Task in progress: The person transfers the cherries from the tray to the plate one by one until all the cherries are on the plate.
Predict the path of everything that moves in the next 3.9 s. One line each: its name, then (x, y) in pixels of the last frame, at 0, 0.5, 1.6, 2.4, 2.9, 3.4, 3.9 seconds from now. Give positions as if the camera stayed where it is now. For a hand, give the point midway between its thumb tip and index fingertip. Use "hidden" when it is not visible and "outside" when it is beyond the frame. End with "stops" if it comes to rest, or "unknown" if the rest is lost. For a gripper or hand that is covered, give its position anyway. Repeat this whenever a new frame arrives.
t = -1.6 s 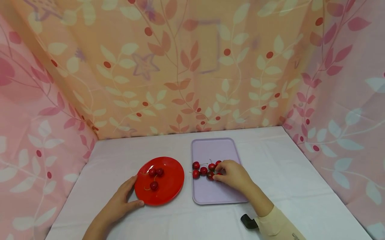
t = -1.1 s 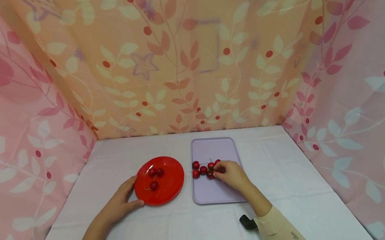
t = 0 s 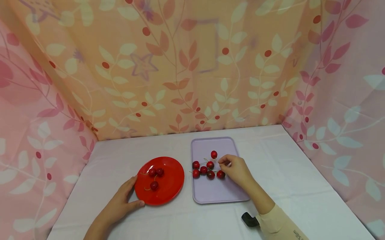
red cherry: (214, 154) (210, 154) (197, 150) (181, 151) (166, 156) (160, 162) (159, 167)
right hand: (220, 166) (217, 164) (205, 160) (189, 156) (174, 157) (165, 159) (164, 162)

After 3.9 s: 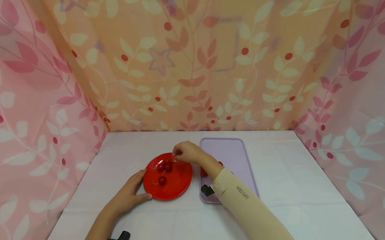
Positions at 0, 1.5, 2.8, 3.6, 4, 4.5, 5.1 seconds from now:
right hand: (174, 159) (183, 159) (205, 172) (204, 173) (200, 172) stops

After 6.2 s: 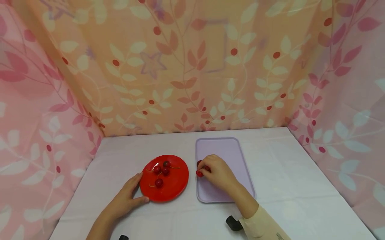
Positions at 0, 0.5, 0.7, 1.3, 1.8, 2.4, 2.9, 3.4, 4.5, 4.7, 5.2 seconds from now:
red cherry: (199, 173) (197, 175) (194, 174) (186, 174) (176, 174) (166, 176) stops
right hand: (200, 170) (196, 172) (192, 172) (181, 172) (170, 172) (161, 173) (159, 175) (167, 172) (195, 172) (199, 172) (208, 169)

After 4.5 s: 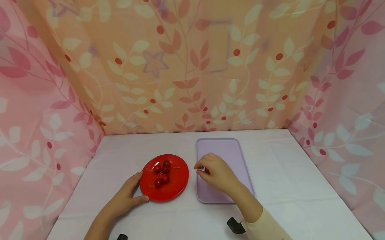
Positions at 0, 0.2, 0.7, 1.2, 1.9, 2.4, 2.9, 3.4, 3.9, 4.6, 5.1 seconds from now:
red cherry: (200, 164) (200, 164) (200, 164) (200, 164) (200, 164) (200, 164) (201, 163) (206, 164) (204, 165) (194, 167) (182, 169)
right hand: (195, 172) (199, 172) (208, 169) (212, 161) (209, 163) (210, 164) (209, 164) (209, 162) (206, 162) (195, 163) (182, 164)

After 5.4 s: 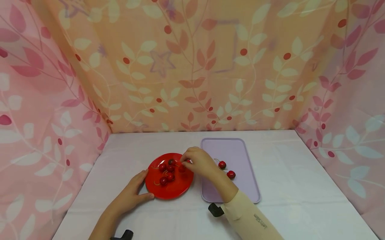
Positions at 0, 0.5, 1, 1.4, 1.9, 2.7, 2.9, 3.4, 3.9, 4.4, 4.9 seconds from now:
right hand: (181, 164) (176, 166) (178, 168) (180, 169) (187, 170) (208, 172) (210, 172) (217, 169) (222, 167) (224, 169) (226, 171)

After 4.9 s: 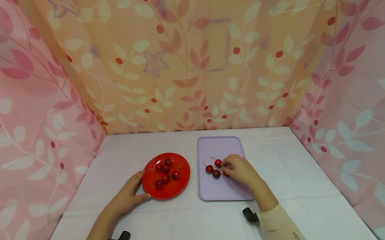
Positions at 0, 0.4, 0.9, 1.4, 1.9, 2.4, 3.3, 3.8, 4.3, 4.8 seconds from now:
red cherry: (226, 174) (230, 175) hidden hidden hidden hidden (222, 172) (211, 169) (200, 163) (188, 158)
right hand: (222, 169) (226, 171) (220, 172) (220, 171) (221, 172) (221, 174) (219, 164) (212, 164) (202, 158) (190, 153)

